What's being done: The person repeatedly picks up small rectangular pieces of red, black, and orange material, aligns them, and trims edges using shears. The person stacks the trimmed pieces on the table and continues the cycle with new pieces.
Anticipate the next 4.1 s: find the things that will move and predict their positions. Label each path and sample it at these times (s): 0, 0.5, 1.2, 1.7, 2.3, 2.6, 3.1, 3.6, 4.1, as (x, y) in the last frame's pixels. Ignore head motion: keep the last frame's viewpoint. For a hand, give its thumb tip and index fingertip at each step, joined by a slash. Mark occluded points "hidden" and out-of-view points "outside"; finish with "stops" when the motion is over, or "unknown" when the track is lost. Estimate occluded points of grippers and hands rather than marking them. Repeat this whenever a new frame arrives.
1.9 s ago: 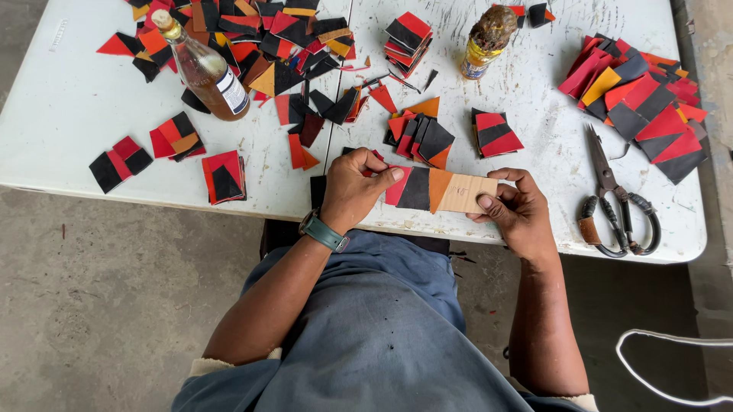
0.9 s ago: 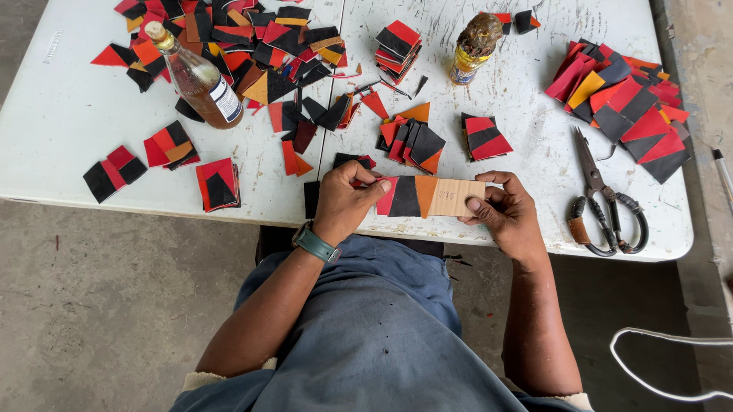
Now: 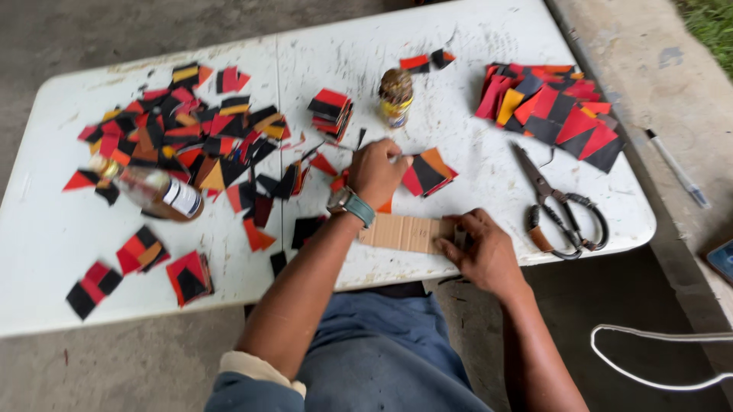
cardboard template strip: (409, 233) (347, 259) (395, 258) stops
red, black and tan patchwork piece: (426, 172) (397, 183) stops
black and orange patchwork piece: (376, 197) (376, 197) (383, 193) (385, 198) (370, 220) (364, 223) (356, 222) (358, 209) (375, 206)
small black rectangular strip: (310, 225) (310, 225) (310, 225) (310, 225) (310, 225) (310, 225) (319, 220) (302, 217) (329, 254)
left hand: (410, 159)/(398, 153) (244, 250)/(232, 248) (249, 257)/(239, 253) (249, 260)/(239, 255) (280, 260)/(272, 254) (267, 260)/(259, 253) (317, 223)/(312, 210) (303, 223)/(299, 213) (275, 218)/(272, 214)
right hand: (440, 245)/(450, 223) (414, 251)/(416, 217) (389, 194)/(390, 167) (393, 202)/(375, 182) (377, 220)/(370, 197) (371, 230)/(366, 201) (366, 227)/(358, 196) (366, 213)/(363, 186) (386, 208)/(384, 186)

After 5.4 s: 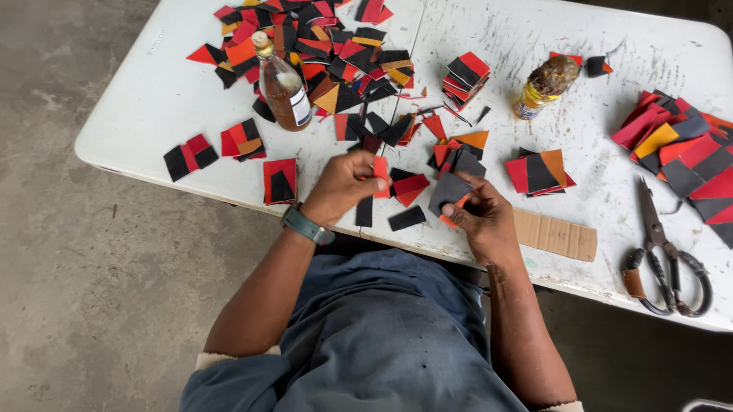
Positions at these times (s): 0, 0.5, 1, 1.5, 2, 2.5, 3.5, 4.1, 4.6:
black and orange patchwork piece: (450, 198) (440, 209) (438, 209) (442, 204) (444, 203) (453, 206) (457, 220) (455, 226) (453, 226)
small red-orange strip: (380, 176) (415, 203) (414, 202) (417, 199) (416, 198) (425, 198) (429, 215) stops
left hand: (383, 182)/(386, 170) (418, 209)/(420, 195) (417, 207)/(419, 191) (420, 218)/(428, 198) (419, 217)/(423, 199) (427, 211)/(433, 183) (438, 210)/(442, 182) (441, 198)/(446, 192) (442, 197)/(444, 191)
right hand: (445, 207)/(454, 177) (438, 219)/(445, 188) (434, 219)/(443, 187) (436, 222)/(445, 182) (432, 221)/(445, 183) (437, 222)/(446, 188) (447, 218)/(450, 208) (455, 210)/(455, 204) (453, 208)/(452, 202)

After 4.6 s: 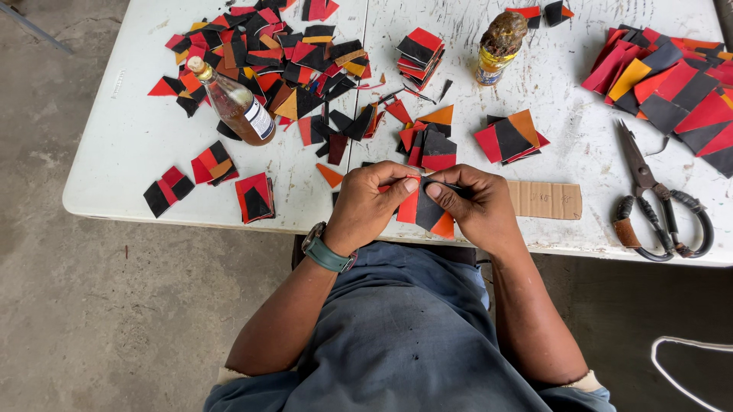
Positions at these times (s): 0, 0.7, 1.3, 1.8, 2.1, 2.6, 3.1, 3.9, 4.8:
black and orange patchwork piece: (434, 208) (439, 213) (438, 210) (415, 162) (423, 156) (426, 147) (439, 112) (473, 159) (491, 187)
small red-orange strip: (408, 203) (413, 202) (416, 216) (423, 186) (426, 180) (433, 180) (456, 138) (475, 186) (494, 211)
large metal shears: (649, 191) (649, 191) (649, 191) (652, 186) (658, 185) (672, 201) (469, 208) (488, 216) (649, 189)
left hand: (415, 182)/(418, 174) (417, 199)/(415, 172) (419, 204)/(420, 191) (413, 192)/(412, 171) (423, 186)/(410, 150) (437, 172)/(434, 156) (455, 141)/(459, 101) (486, 185)/(497, 137) (489, 197)/(493, 172)
right hand: (431, 189)/(430, 183) (432, 198)/(436, 189) (433, 203)/(433, 196) (648, 219)/(680, 197) (657, 230)/(693, 210) (602, 230)/(620, 228) (443, 223)/(454, 222) (459, 223)/(463, 217) (627, 206)/(663, 199)

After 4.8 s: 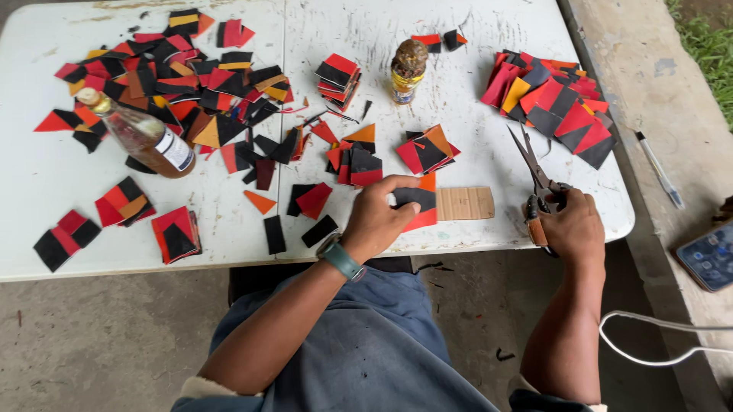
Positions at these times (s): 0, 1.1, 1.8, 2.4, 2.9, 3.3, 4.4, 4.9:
red, black and tan patchwork piece: (425, 150) (425, 150) (420, 151) (416, 150) (462, 57) stops
black and orange patchwork piece: (416, 198) (427, 195) (427, 195) (428, 194) (417, 151) (436, 144) (428, 141) (428, 141)
small red-orange strip: (421, 220) (434, 212) (435, 212) (434, 212) (425, 171) (438, 159) (427, 159) (427, 159)
black and crimson patchwork piece: (365, 168) (365, 168) (365, 168) (365, 168) hidden hidden (355, 167) (353, 177)
left hand: (415, 207)/(416, 184) (426, 209)/(426, 189) (427, 209)/(426, 189) (426, 208)/(425, 187) (419, 166)/(413, 141) (426, 147)/(432, 131) (261, 233)/(252, 226) (290, 215)/(285, 202)
right hand: (529, 203)/(555, 193) (447, 128)/(455, 123) (432, 149)/(437, 120) (431, 145)/(440, 124) (459, 157)/(468, 122) (447, 170)/(453, 152) (366, 186)/(371, 161) (374, 184)/(352, 163)

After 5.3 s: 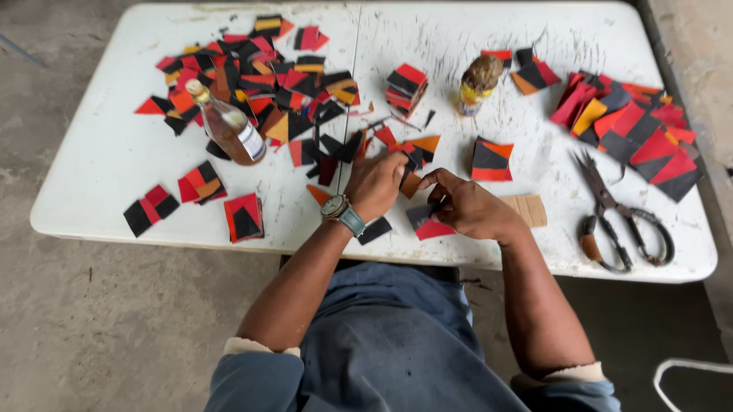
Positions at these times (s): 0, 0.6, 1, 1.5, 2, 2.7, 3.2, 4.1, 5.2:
black and crimson patchwork piece: (431, 222) (426, 225) (425, 225) (426, 219) (427, 218) (425, 211) (422, 215) (421, 211) (419, 209)
left hand: (405, 169)/(406, 158) (413, 231)/(408, 229) (408, 236)/(406, 227) (409, 234)/(407, 225) (408, 233)/(405, 226) (405, 226)/(399, 226) (407, 230)/(408, 226) stops
right hand: (437, 217)/(421, 189) (421, 264)/(421, 236) (418, 261)/(422, 230) (415, 251)/(421, 221) (412, 247)/(420, 216) (412, 234)/(417, 208) (421, 250)/(421, 219) (416, 241)/(416, 205) (413, 240)/(413, 204)

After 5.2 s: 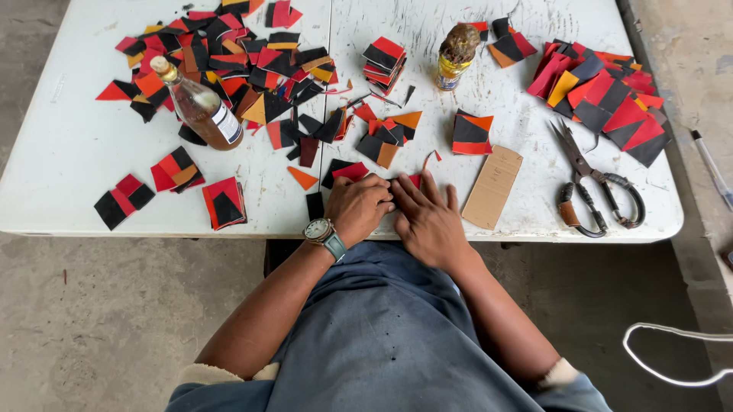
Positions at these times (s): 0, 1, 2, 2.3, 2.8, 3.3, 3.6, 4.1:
small black rectangular strip: hidden (354, 210) (354, 210) (354, 210) (356, 210) (367, 193) (388, 197) (374, 201)
black and crimson patchwork piece: (403, 185) (402, 182) (384, 192) (311, 204) (300, 209) (321, 206) (327, 204) (346, 206)
left hand: (389, 205)/(388, 200) (388, 178)/(383, 184) (332, 220)/(333, 206) (307, 197)/(320, 189) (302, 209)/(311, 199) (328, 209)/(335, 198) (340, 211)/(343, 194) (356, 218)/(361, 199)
right hand: (399, 217)/(397, 181) (417, 226)/(410, 200) (395, 199)/(398, 184) (378, 193)/(381, 181) (370, 213)/(365, 194) (379, 204)/(374, 188) (390, 201)/(381, 184) (379, 202)/(375, 184)

